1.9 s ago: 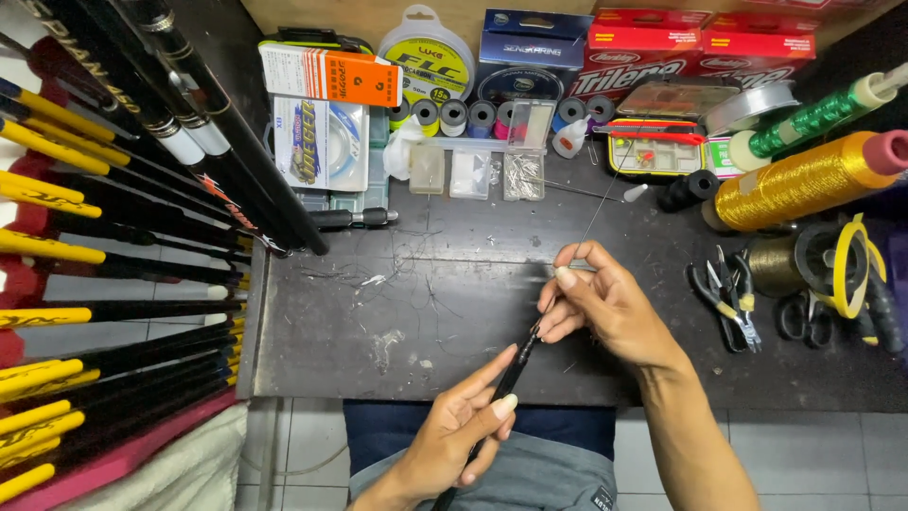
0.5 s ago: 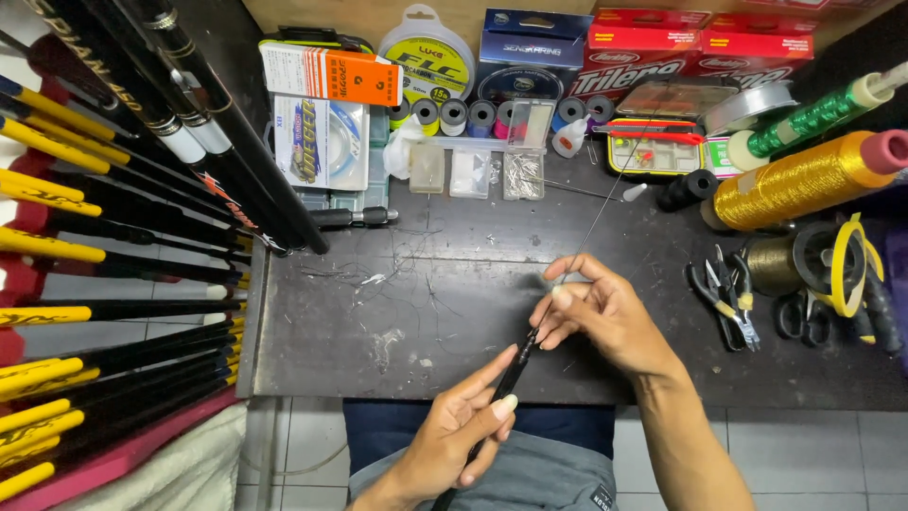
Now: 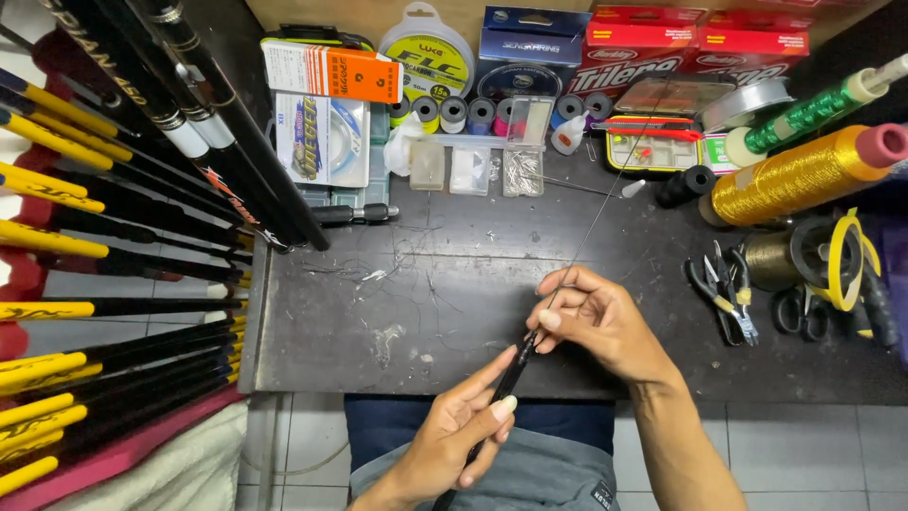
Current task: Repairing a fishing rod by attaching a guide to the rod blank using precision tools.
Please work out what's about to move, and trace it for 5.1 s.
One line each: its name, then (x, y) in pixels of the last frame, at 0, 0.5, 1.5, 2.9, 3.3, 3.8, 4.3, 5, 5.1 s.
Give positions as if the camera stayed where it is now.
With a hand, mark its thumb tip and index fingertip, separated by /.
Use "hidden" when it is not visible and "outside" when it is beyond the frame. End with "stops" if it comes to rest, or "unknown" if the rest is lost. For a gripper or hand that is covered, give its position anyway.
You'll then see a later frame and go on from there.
black telescopic fishing rod: (516, 366) (515, 380) (508, 401) (493, 495) (487, 507) outside outside outside outside
silver nail clipper: (583, 291) (596, 307) stops
left hand: (505, 406)/(515, 345) (504, 420)/(514, 357) (491, 447)/(503, 382) outside/(489, 475) outside/(479, 471) outside/(482, 494) outside unknown
right hand: (543, 318)/(541, 299) (537, 330)/(533, 331) (544, 325)/(538, 330) (508, 455)/(505, 470) (506, 461)/(503, 472) (528, 430)/(521, 441) (559, 368)/(553, 381) (544, 338)/(538, 345) (543, 338)/(536, 347)

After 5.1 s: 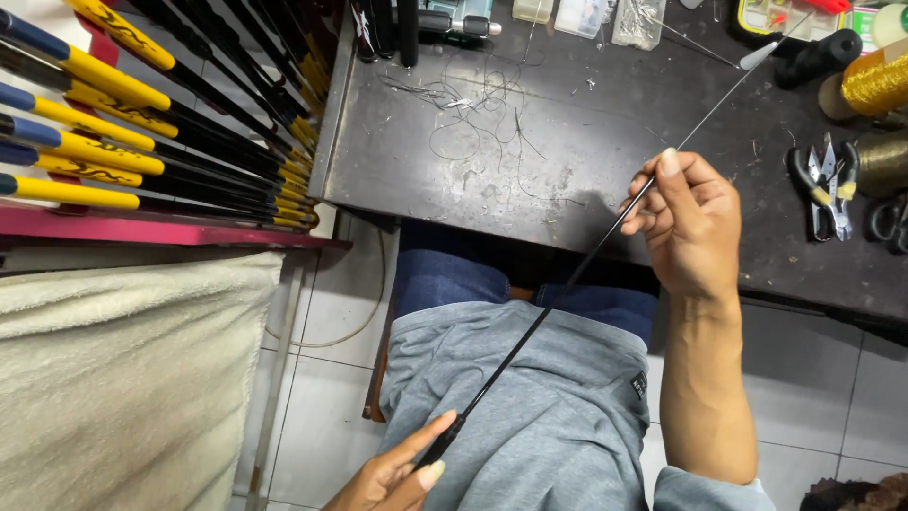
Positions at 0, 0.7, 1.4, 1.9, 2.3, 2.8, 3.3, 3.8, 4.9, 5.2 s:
black telescopic fishing rod: (525, 341) (514, 342) (547, 318) (553, 317) (557, 317) (563, 301) (587, 351) (574, 313) (563, 309) (562, 310)
left hand: (437, 473)/(456, 413) (493, 386)/(509, 327) (522, 365)/(537, 309) (523, 372)/(539, 315) (533, 364)/(549, 310) (537, 348)/(552, 296) (556, 401)/(573, 343) (552, 363)/(559, 305) (542, 356)/(554, 298) (538, 361)/(552, 303)
right hand: (664, 158)/(648, 174) (563, 274)/(554, 271) (594, 264)/(605, 226) (630, 230)/(598, 211) (657, 207)/(631, 223) (591, 264)/(589, 233) (609, 334)/(620, 301) (598, 292)/(612, 221) (579, 296)/(566, 298) (581, 293)/(574, 305)

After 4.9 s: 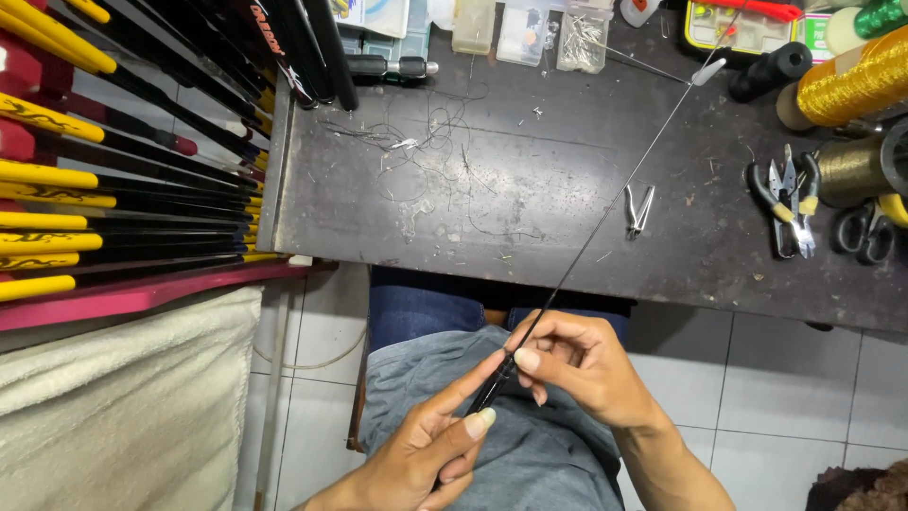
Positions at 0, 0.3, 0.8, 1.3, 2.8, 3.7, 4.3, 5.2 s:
black telescopic fishing rod: (505, 366) (505, 366) (504, 378) (502, 391) (571, 259) (559, 266) (536, 264) (539, 256)
left hand: (482, 419)/(501, 350) (481, 422)/(500, 353) (479, 431)/(499, 364) (476, 450)/(493, 379) (495, 374)/(510, 320) (485, 381)/(501, 328) (521, 304)/(533, 253) (544, 269)/(554, 219)
right hand: (519, 354)/(508, 354) (520, 352)/(515, 362) (556, 310)/(543, 307) (566, 301)/(558, 304) outside outside (614, 153)/(611, 164) (623, 146)/(597, 162)

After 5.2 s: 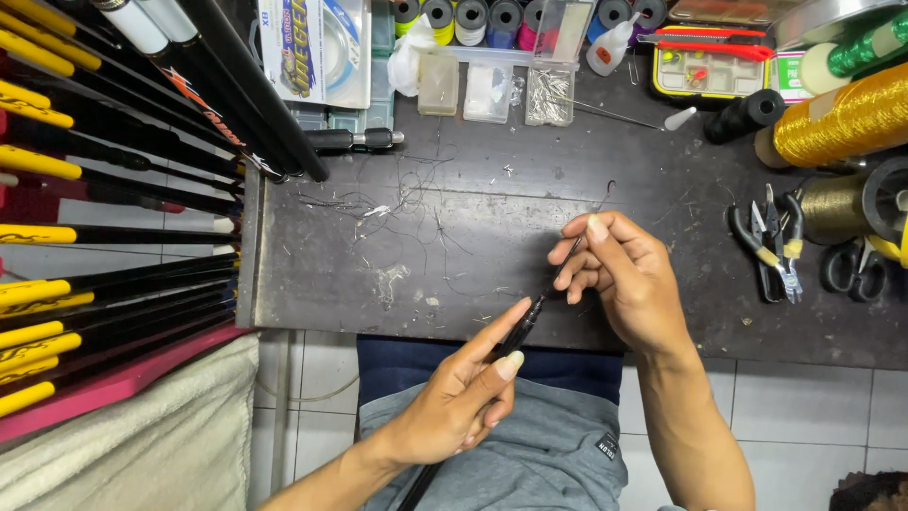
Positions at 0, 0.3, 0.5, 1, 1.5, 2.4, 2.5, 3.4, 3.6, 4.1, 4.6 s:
left hand: (513, 364)/(526, 298) (510, 363)/(524, 298) (512, 364)/(525, 299) (509, 363)/(522, 300) (510, 362)/(524, 299) (508, 351)/(520, 287) stops
right hand: (590, 225)/(567, 237) (551, 294)/(534, 298) (542, 300)/(536, 316) (537, 296)/(534, 308) (574, 253)/(552, 259) (552, 261)/(540, 276) (551, 262)/(539, 277) (543, 269)/(534, 286) (546, 266)/(527, 278) stops

